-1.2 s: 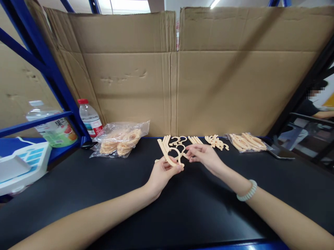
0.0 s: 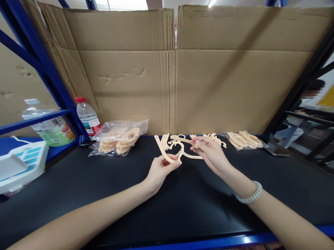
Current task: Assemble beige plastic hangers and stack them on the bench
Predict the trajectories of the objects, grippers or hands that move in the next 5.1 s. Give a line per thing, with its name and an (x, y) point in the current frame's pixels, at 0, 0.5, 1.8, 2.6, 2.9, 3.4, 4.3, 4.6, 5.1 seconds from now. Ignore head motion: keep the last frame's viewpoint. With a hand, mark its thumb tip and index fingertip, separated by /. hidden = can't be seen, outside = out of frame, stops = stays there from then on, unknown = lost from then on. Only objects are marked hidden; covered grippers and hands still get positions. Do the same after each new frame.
beige plastic hanger: (170, 157) (170, 158) (174, 158) (179, 151) (180, 152) stops
beige hanger arm: (186, 141) (188, 141) (187, 145) (200, 148) (197, 155) (195, 158) stops
left hand: (182, 163)/(178, 160) (181, 164)/(178, 160) (181, 163)/(179, 159) (168, 149)/(165, 148) (162, 151)/(160, 147) (160, 160)/(158, 160) (159, 162)/(163, 160) (167, 166)/(173, 159) (168, 164)/(173, 163)
right hand: (195, 141)/(194, 141) (185, 158)/(184, 153) (181, 162)/(182, 159) (201, 151)/(200, 148) (202, 157)/(204, 155) (203, 162)/(205, 160) (204, 163)/(204, 161) (200, 163)/(197, 155) (201, 164)/(200, 162)

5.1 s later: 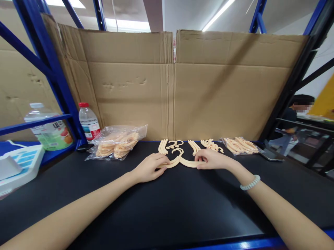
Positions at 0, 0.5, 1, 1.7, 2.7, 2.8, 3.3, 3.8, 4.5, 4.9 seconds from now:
beige hanger hook: (180, 142) (180, 142) (180, 142) (180, 142) (180, 142) (180, 142) (180, 142) (178, 143) (172, 144) (172, 139)
left hand: (166, 167)/(171, 166) (165, 168)/(170, 168) (165, 168)/(170, 168) (166, 167)/(170, 167) (163, 161)/(166, 160) (162, 158)/(165, 159) (155, 153)/(160, 152) (155, 153)/(163, 148) (155, 155)/(163, 152) (156, 155)/(161, 155)
right hand: (199, 167)/(198, 166) (200, 169)/(199, 166) (200, 169)/(199, 166) (202, 170)/(199, 166) (201, 170)/(199, 166) (201, 170)/(199, 166) (194, 161)/(197, 162) (181, 145)/(180, 147) (174, 145)/(172, 147) (173, 142)/(173, 142)

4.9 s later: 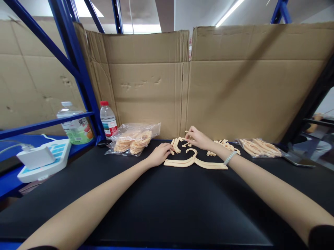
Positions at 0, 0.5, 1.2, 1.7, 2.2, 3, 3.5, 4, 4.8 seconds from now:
beige hanger arm: (172, 146) (169, 139) (191, 151) (193, 147) (182, 152) (187, 158) (185, 154) stops
beige hanger hook: (185, 138) (207, 144) (206, 146) (208, 142) (209, 150) (207, 146) (208, 148) (197, 150) (195, 147)
left hand: (169, 152)/(174, 152) (169, 146)/(172, 149) (191, 157)/(192, 160) (190, 153)/(189, 146) (191, 157)/(186, 155) (194, 161)/(191, 161) (196, 162)/(189, 160) (199, 165)/(193, 161) (197, 161)/(190, 160)
right hand: (187, 140)/(186, 140) (204, 147)/(204, 149) (203, 156)/(209, 152) (205, 148)/(203, 152) (201, 158)/(200, 156) (201, 159)/(202, 161) (200, 160)/(200, 161) (202, 155)/(198, 152) (218, 136)/(213, 137)

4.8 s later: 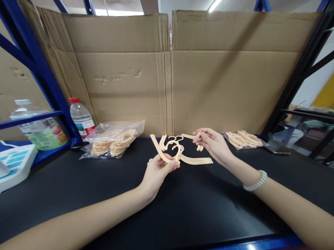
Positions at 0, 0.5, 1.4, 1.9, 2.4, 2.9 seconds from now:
beige hanger arm: (161, 153) (158, 156) (162, 157) (164, 154) (156, 147) (158, 151)
beige hanger hook: (175, 146) (170, 151) (173, 158) (174, 149) (172, 137) (178, 136)
beige hanger arm: (190, 137) (186, 140) (181, 149) (179, 146) (195, 148) (198, 152)
left hand: (178, 161)/(173, 159) (179, 164)/(171, 160) (180, 168)/(172, 164) (181, 165)/(172, 162) (171, 151)/(165, 151) (154, 153)/(153, 150)
right hand: (200, 132)/(196, 133) (186, 154)/(187, 139) (180, 164)/(174, 163) (179, 163)/(180, 163) (190, 155)/(190, 152) (200, 157)/(201, 153)

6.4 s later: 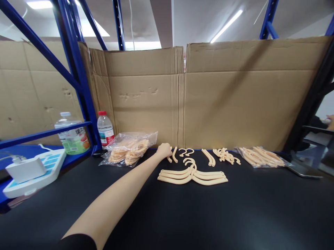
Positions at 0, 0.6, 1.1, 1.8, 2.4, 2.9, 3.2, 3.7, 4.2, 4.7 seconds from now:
beige hanger arm: hidden (170, 155) (172, 170) (176, 172) (173, 174) (172, 180) (173, 180) (173, 181) (174, 185) (177, 186)
beige hanger hook: (190, 151) (190, 151) (190, 151) (188, 153) (207, 162) (204, 155) (205, 157) (204, 164) (197, 169) (197, 170)

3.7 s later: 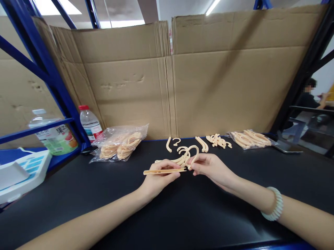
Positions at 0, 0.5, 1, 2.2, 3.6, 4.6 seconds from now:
beige hanger arm: (165, 172) (166, 175) (169, 176) (169, 175) (166, 163) (163, 161)
beige hanger hook: (194, 152) (188, 157) (188, 159) (191, 161) (180, 155) (173, 157)
beige hanger arm: (201, 143) (201, 143) (201, 143) (201, 143) (199, 142) (185, 149)
left hand: (181, 174)/(180, 170) (182, 177)/(183, 175) (185, 180)/(184, 179) (188, 181)/(184, 181) (186, 173)/(181, 171) (182, 174)/(178, 172)
right hand: (190, 166)/(190, 167) (187, 170)/(188, 172) (187, 173)/(189, 175) (185, 173)/(192, 175) (202, 150)/(199, 153) (195, 162)/(195, 149)

